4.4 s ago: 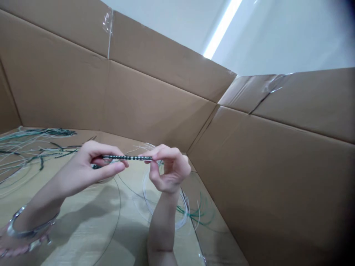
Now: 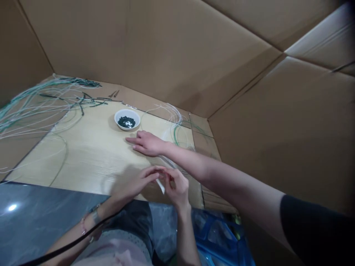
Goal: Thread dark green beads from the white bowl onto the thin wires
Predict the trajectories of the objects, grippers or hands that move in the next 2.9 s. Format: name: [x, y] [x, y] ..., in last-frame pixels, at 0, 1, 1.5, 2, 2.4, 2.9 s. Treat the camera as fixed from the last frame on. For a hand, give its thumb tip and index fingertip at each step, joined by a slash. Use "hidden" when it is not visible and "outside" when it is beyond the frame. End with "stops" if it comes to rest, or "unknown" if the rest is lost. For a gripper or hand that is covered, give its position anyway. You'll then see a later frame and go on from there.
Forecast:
left hand: [160, 173]/[166, 170] [142, 173]/[147, 177] [143, 174]/[147, 180] [146, 185]/[152, 187] [125, 176]/[129, 178] [122, 174]/[127, 176]
right hand: [134, 146]/[128, 139] [165, 186]/[158, 180] [170, 190]/[162, 176] [169, 189]/[161, 184] [164, 193]/[162, 187] [173, 152]/[171, 147]

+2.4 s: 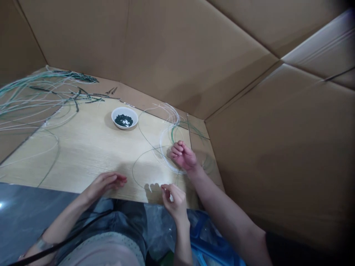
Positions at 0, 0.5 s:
right hand: [160, 194]/[159, 188] [170, 153]/[168, 148]

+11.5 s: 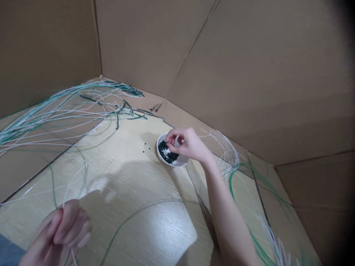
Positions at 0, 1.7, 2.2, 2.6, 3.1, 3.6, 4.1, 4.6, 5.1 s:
dark green bead: [167, 143] hidden [147, 147] stops
dark green bead: hidden hidden hidden hidden [158, 144] [141, 145] [141, 145] [135, 150] [135, 150]
right hand: [169, 146]/[166, 145] [151, 146]/[149, 150] [170, 143]/[165, 146] [168, 154]/[165, 155] [166, 145]/[161, 146] [153, 146]/[150, 150] [153, 144]/[150, 150] [168, 139]/[163, 139] [167, 154]/[165, 156]

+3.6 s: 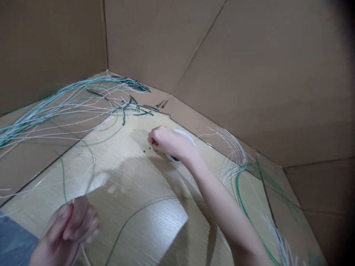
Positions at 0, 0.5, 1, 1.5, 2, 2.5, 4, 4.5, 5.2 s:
dark green bead: [149, 142] [149, 141] [143, 147] stops
dark green bead: hidden hidden hidden hidden [170, 140] [147, 138] stops
right hand: [160, 143]/[157, 147] [160, 141]/[157, 147] [176, 137]/[171, 136] [174, 152]/[172, 153] [174, 141]/[169, 142] [159, 142]/[152, 144] [156, 139]/[153, 142] [178, 153]/[177, 151] [174, 143]/[171, 140]

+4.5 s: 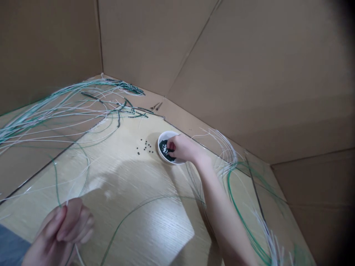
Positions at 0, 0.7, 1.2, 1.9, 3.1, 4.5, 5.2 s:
left hand: [69, 204]/[63, 238] [68, 203]/[60, 240] [64, 203]/[58, 239] [69, 203]/[62, 237] [68, 207]/[64, 240] [64, 206]/[58, 240] [83, 189]/[79, 218]
right hand: [172, 153]/[171, 151] [167, 143]/[164, 140] [154, 144]/[150, 142] [151, 143]/[147, 144] [170, 150]/[169, 151] [171, 146]/[169, 148] [145, 142]/[140, 146]

